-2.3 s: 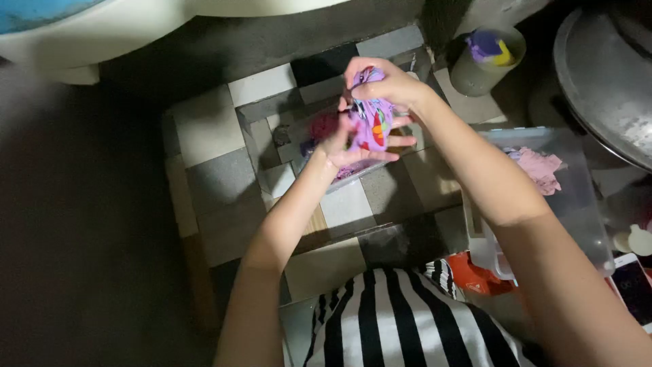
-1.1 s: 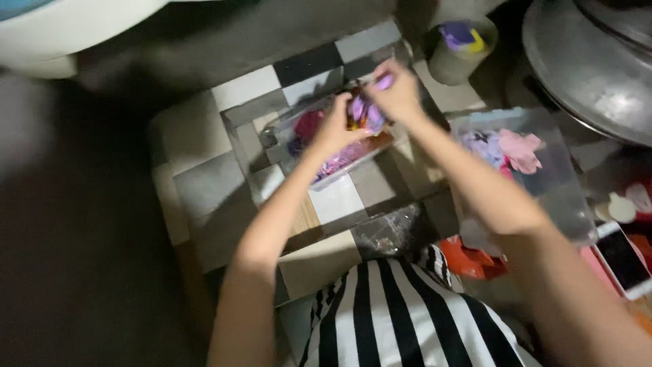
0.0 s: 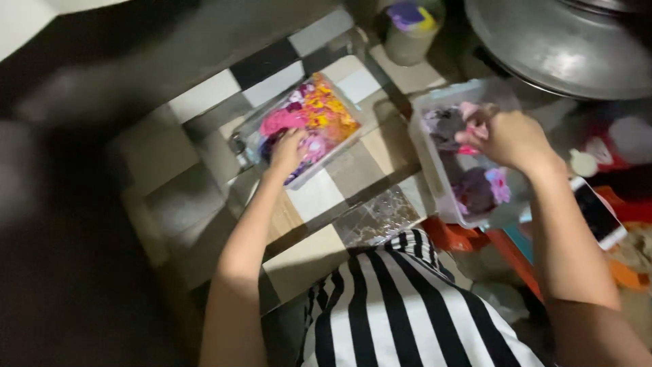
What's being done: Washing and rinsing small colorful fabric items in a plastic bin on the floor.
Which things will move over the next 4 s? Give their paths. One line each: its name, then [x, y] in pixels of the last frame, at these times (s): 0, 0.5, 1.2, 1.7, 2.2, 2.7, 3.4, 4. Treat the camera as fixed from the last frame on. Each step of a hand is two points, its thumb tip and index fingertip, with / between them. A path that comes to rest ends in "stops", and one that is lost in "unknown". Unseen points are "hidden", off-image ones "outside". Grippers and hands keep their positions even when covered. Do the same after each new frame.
light pink patterned garment: [311, 149] [303, 86] [322, 151] [298, 103] [297, 67] [296, 117] [284, 124] [321, 132]
left hand: [308, 145]/[306, 137] [302, 79]/[287, 74] [315, 153]/[316, 140] [276, 118]/[278, 114] [304, 79]/[309, 82] [311, 87]/[310, 82] [271, 123]/[280, 113] [309, 131]/[307, 134]
right hand: [456, 139]/[471, 119] [320, 102]/[318, 72] [327, 158]/[324, 151] [332, 73]/[324, 67] [305, 65]/[304, 52] [301, 98]/[299, 71] [335, 81]/[326, 89] [336, 140]/[338, 135]

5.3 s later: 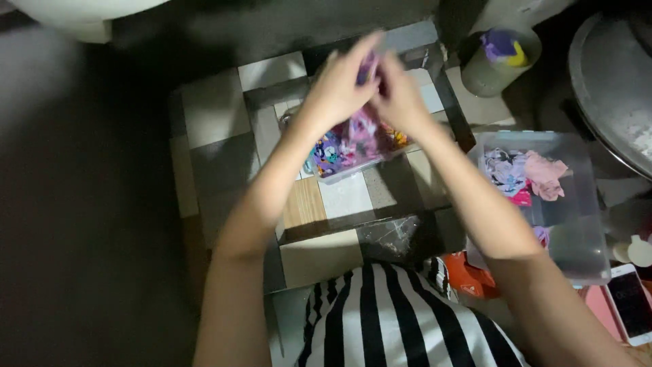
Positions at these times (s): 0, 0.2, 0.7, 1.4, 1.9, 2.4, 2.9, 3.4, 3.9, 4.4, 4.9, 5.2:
light pink patterned garment: [363, 122] [360, 148] [360, 135] [416, 73] [367, 84] [346, 105] [349, 81] [356, 96] [365, 118] [586, 171] [569, 256] [535, 256]
left hand: [378, 83]/[376, 36] [368, 146]/[364, 122] [368, 149]/[366, 127] [366, 106]/[351, 80] [349, 79]/[348, 70] [333, 83]/[346, 87] [360, 80]/[355, 76] [402, 150]/[400, 147] [408, 153]/[398, 155] [482, 169]/[497, 119] [479, 228]/[499, 215] [488, 222]/[493, 213]
right hand: [368, 90]/[368, 66] [369, 148]/[358, 139] [368, 159]/[366, 146] [467, 37]/[463, 36] [374, 90]/[379, 79] [337, 133]/[366, 82] [370, 68]/[360, 75] [353, 112]/[359, 118] [352, 120]/[359, 125] [541, 149]/[538, 138] [513, 223]/[513, 219] [499, 220]/[508, 221]

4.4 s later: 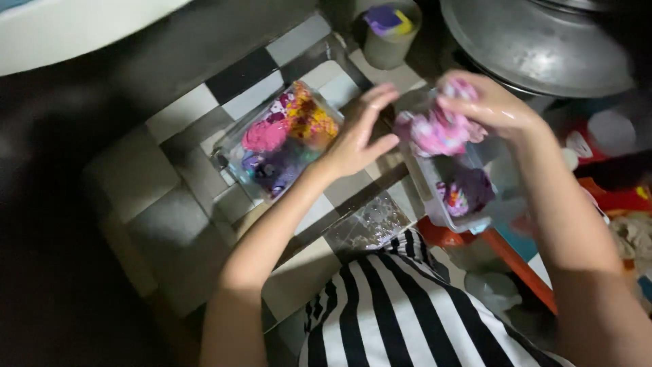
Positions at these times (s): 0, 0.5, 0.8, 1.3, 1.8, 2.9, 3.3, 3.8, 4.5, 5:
light pink patterned garment: [440, 127] [483, 195] [467, 201] [435, 199] stops
maroon and white garment: [282, 105] [282, 105] [282, 105] [282, 105] [282, 105] [282, 105] [282, 90] [271, 90] [301, 164] [285, 148]
orange and yellow floral garment: [311, 116] [311, 116] [311, 116] [311, 116] [311, 116] [315, 133] [253, 131] stops
left hand: [398, 139]/[392, 91] [423, 190]/[436, 172] [429, 181]/[430, 172] [390, 169]/[396, 142] [268, 176]/[266, 162] [291, 171]/[279, 158] [269, 118]/[280, 120] [271, 89]/[283, 81] [291, 167]/[282, 164] [300, 172]/[294, 163]
right hand: [440, 104]/[437, 94] [450, 174]/[450, 170] [441, 175]/[449, 173] [435, 174]/[444, 165] [307, 146]/[302, 127] [311, 148]/[316, 146] [269, 56]/[270, 59] [258, 107]/[260, 102] [307, 154]/[301, 154] [300, 165]/[302, 156]

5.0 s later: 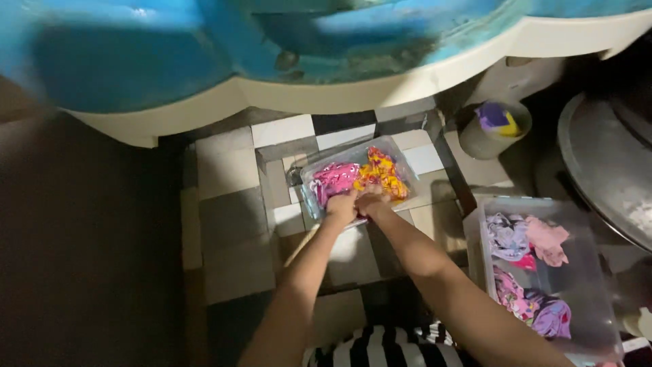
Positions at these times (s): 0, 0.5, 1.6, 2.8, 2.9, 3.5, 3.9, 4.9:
maroon and white garment: [358, 187] [351, 163] [370, 193] [358, 190] [354, 195] [353, 192] [356, 186] [360, 150]
left hand: [356, 208]/[354, 197] [311, 156]/[324, 155] [348, 145]/[345, 125] [346, 186]/[338, 159] [354, 198]/[343, 193] [358, 203]/[354, 202] [373, 145]/[365, 134] [341, 137]/[346, 134]
right hand: [360, 202]/[363, 194] [382, 126]/[390, 121] [390, 158]/[386, 153] [391, 183]/[384, 186] [380, 188]/[358, 182] [372, 207]/[373, 201] [369, 155]/[362, 147] [360, 157]/[366, 141]

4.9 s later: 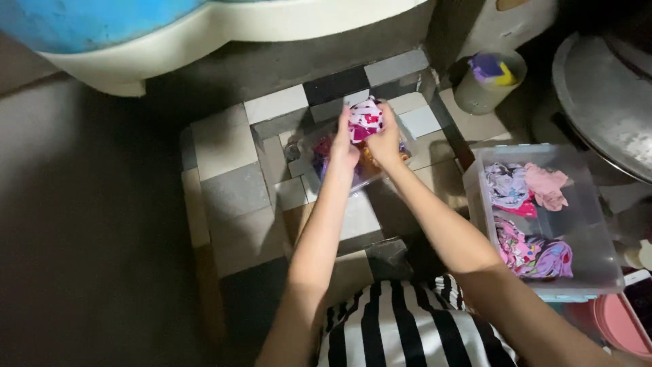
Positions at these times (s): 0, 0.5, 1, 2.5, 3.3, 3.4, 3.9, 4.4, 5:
maroon and white garment: [365, 120] [361, 147] [361, 162] [486, 174] [509, 175] stops
hot pink garment: [323, 149] [323, 149] [323, 149] [323, 149] [323, 149] [323, 149] [351, 147] [350, 151] [370, 156]
orange and yellow floral garment: [375, 156] [375, 156] [375, 156] [375, 156] [368, 157] [368, 164] [370, 171] [380, 163] [368, 155]
small clear plastic bin: [354, 149] [354, 149] [354, 149] [354, 149] [354, 149] [354, 149] [362, 161] [358, 172] [358, 172]
left hand: [346, 111]/[350, 109] [367, 122]/[368, 112] [376, 113]/[365, 121] [357, 173]/[354, 163] [368, 185]/[365, 181] [371, 189]/[369, 187] [358, 168]/[341, 151] [341, 151]/[339, 154] [363, 129]/[369, 134]
right hand: [365, 129]/[370, 113] [380, 125]/[345, 133] [344, 154]/[346, 149] [485, 189]/[496, 160] [382, 165]/[389, 140] [371, 164]/[371, 138] [372, 192]/[377, 178] [380, 160]/[373, 153] [371, 135]/[376, 135]

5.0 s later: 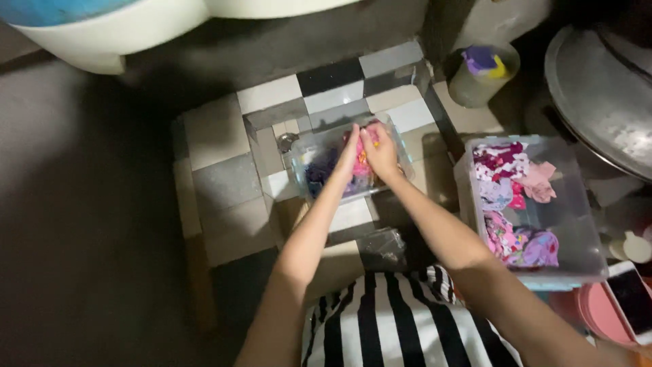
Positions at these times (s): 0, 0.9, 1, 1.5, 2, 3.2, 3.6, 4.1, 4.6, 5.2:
hot pink garment: [361, 155] [339, 179] [341, 179] [335, 168] [349, 130] [345, 188] [353, 174] [349, 176] [353, 177] [344, 130]
left hand: [356, 125]/[362, 130] [336, 184]/[331, 177] [335, 179]/[333, 175] [336, 145]/[329, 144] [350, 120]/[354, 87] [328, 184]/[324, 167] [300, 163]/[304, 162] [360, 152]/[343, 107] [362, 200]/[343, 156] [338, 141]/[323, 122]
right hand: [363, 132]/[368, 131] [347, 190]/[347, 167] [351, 185]/[348, 168] [337, 177]/[336, 152] [348, 141]/[350, 111] [357, 193]/[353, 175] [391, 142]/[388, 142] [354, 149]/[352, 139] [366, 191]/[362, 170] [351, 121]/[348, 113]

